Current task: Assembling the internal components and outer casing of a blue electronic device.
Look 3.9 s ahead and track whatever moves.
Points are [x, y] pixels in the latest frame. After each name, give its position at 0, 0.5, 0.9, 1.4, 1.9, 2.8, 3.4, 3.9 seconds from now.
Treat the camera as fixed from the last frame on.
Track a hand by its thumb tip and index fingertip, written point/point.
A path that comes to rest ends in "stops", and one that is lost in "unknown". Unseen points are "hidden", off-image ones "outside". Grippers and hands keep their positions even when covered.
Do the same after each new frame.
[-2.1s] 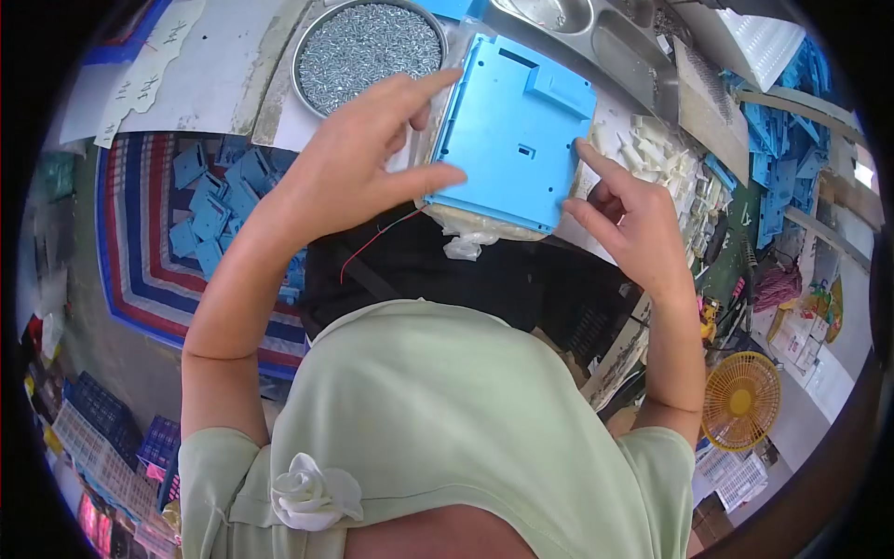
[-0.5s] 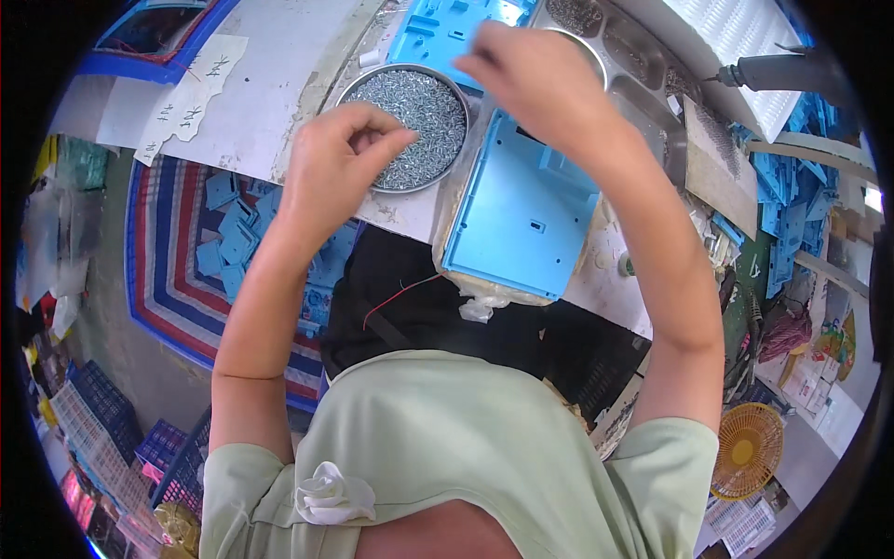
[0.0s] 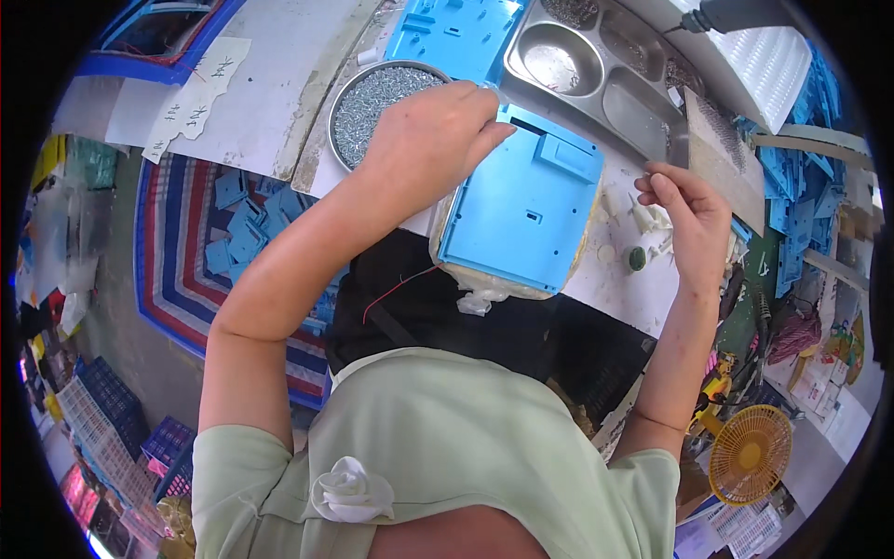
left hand: [504, 130]/[485, 117] [503, 131]/[485, 120] [491, 131]/[478, 120] [523, 234]/[514, 239] [494, 141]/[471, 146] [391, 115]/[382, 105] [544, 252]/[560, 243] [514, 274]/[548, 245]
right hand: [654, 179]/[648, 169] [593, 147]/[591, 138] [592, 149]/[589, 143] [526, 233]/[513, 207] [573, 185]/[579, 174] [581, 216]/[583, 206] [604, 236]/[609, 225] [618, 249]/[625, 237]

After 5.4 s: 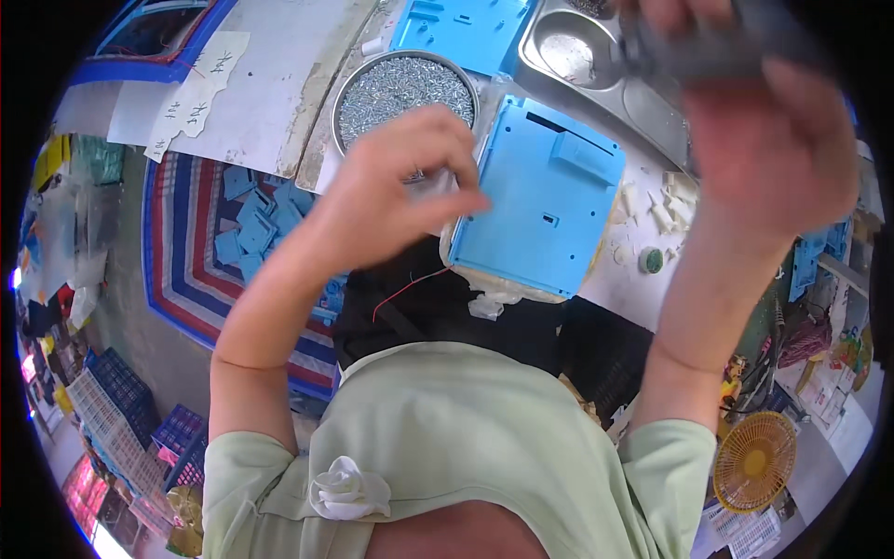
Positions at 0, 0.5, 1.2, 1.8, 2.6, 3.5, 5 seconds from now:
gray electric screwdriver: [733, 49] [770, 313] [763, 330] [727, 400] [721, 399] [716, 379] [774, 277]
left hand: [463, 184]/[455, 174] [495, 236]/[507, 225] [395, 89]/[386, 81] [508, 225]/[511, 213] [528, 274]/[536, 260] [529, 232]/[528, 217] [519, 223]/[528, 209]

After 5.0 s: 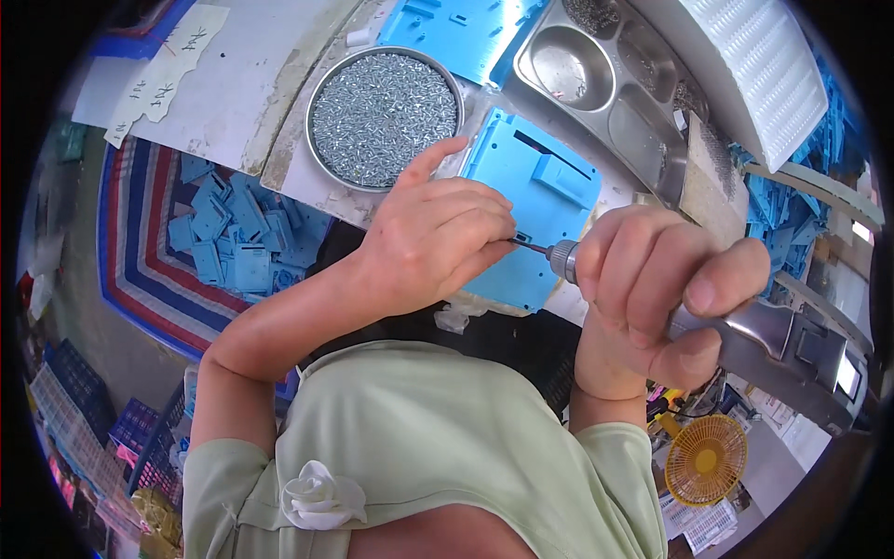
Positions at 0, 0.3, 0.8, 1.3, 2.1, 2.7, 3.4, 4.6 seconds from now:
gray electric screwdriver: [740, 333] [765, 206] [699, 107] [693, 143] [704, 377] [652, 319] [632, 434] [747, 320]
left hand: [495, 242]/[507, 231] [468, 203]/[467, 197] [483, 233]/[484, 232] [488, 222]/[479, 227] [471, 237]/[475, 227] [396, 124]/[399, 120] [439, 256]/[439, 252] [508, 248]/[538, 234]
right hand: [701, 381]/[705, 297] [713, 155]/[704, 130] [559, 57]/[573, 62] [525, 100]/[558, 95] [661, 387]/[649, 293] [482, 279]/[524, 229] [599, 441]/[585, 355] [695, 254]/[709, 241]

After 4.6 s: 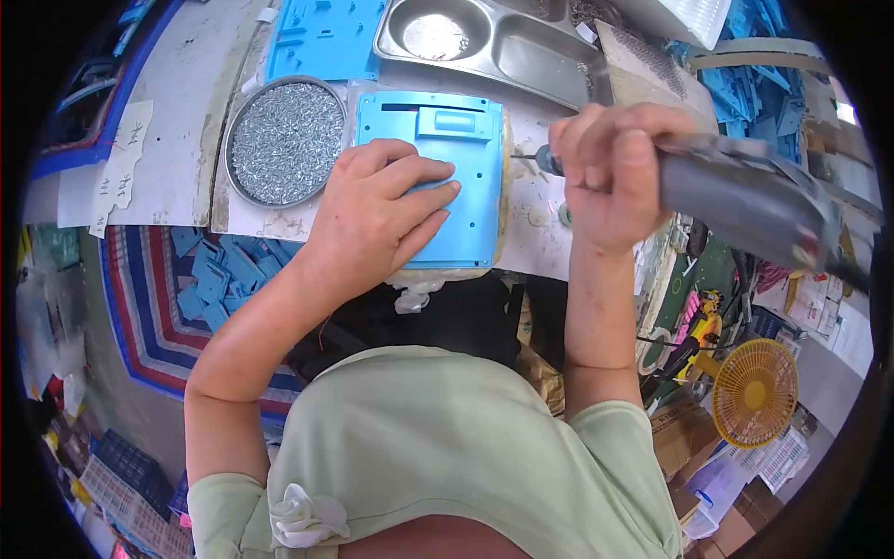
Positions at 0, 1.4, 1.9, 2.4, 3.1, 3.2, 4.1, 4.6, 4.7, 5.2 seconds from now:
closed blue plastic device: [429, 179] [270, 241] [433, 167] [426, 187] [419, 181] [375, 184] hidden hidden hidden hidden
gray electric screwdriver: [712, 189] outside [748, 319] [691, 272] hidden hidden hidden hidden hidden [828, 119]
left hand: [430, 215]/[452, 190] [226, 246]/[197, 235] [450, 118]/[462, 83] [461, 196]/[484, 127] [380, 154]/[370, 97] [337, 157]/[320, 101] unknown
right hand: [604, 133]/[620, 115] [722, 220]/[683, 144] [699, 251]/[680, 177] [631, 249]/[609, 181] [754, 247]/[750, 195] [775, 250]/[773, 205] [662, 62]/[649, 24] [685, 76]/[678, 53] [680, 80]/[682, 59] [710, 65]/[665, 39]

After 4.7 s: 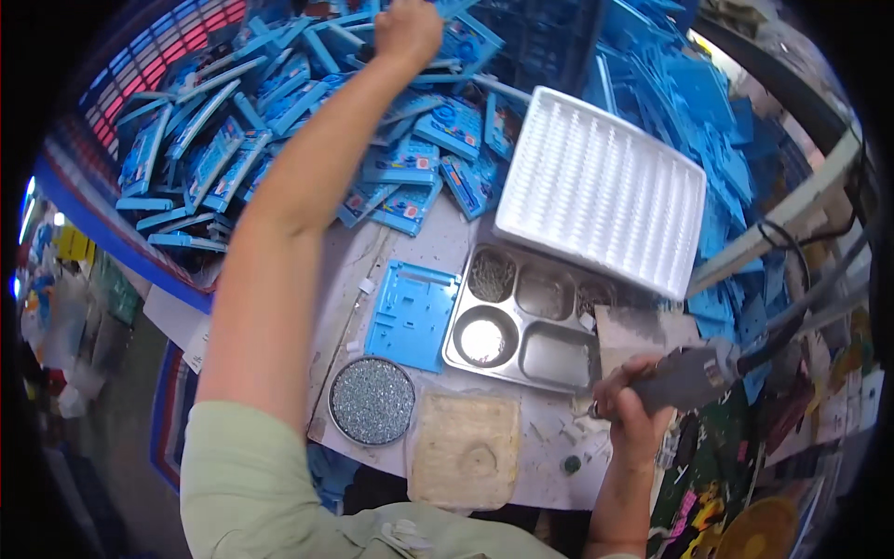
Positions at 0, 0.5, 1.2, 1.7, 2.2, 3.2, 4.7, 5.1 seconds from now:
gray electric screwdriver: [677, 382] [718, 374] [647, 260] stops
blue plastic back cover: [391, 14] [616, 342] [754, 348] hidden hidden hidden hidden hidden
open blue casing with circuit board: hidden hidden [387, 56] [431, 242] [482, 452] [466, 447] stops
left hand: [425, 21]/[419, 19] [542, 360]/[558, 349] [388, 75]/[373, 65] [309, 269]/[305, 252] [403, 429]/[411, 415] [454, 488]/[460, 480] [464, 513]/[479, 502] [419, 503]/[412, 503]
right hand: [618, 389]/[631, 358] [662, 340]/[632, 327] [751, 335]/[743, 339] [577, 383]/[535, 391] [523, 448]/[506, 412] [495, 436]/[500, 437] [482, 517]/[478, 481] [441, 502]/[438, 485]

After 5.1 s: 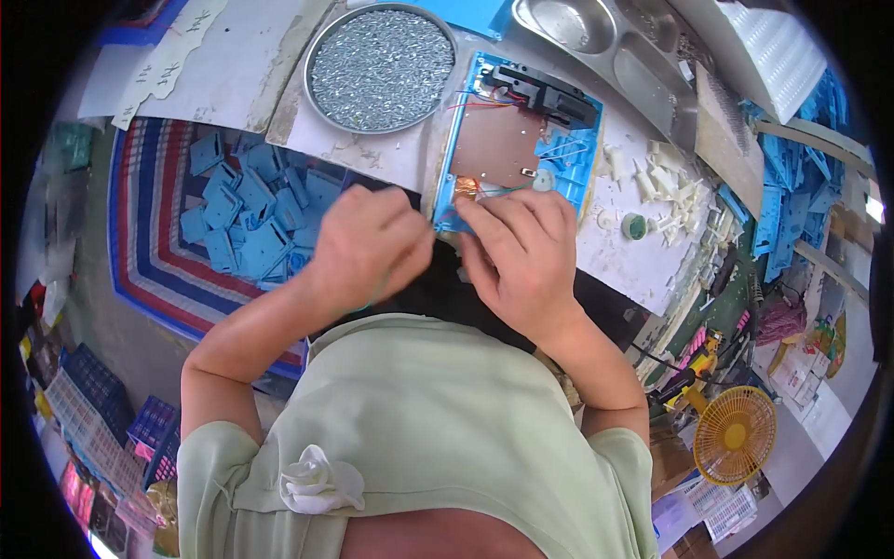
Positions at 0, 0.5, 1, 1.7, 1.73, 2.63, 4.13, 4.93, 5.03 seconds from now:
left hand: [426, 243]/[418, 241] [421, 236]/[428, 218] [425, 248]/[432, 233] unknown
right hand: [464, 241]/[468, 209] [444, 250]/[461, 217] unknown

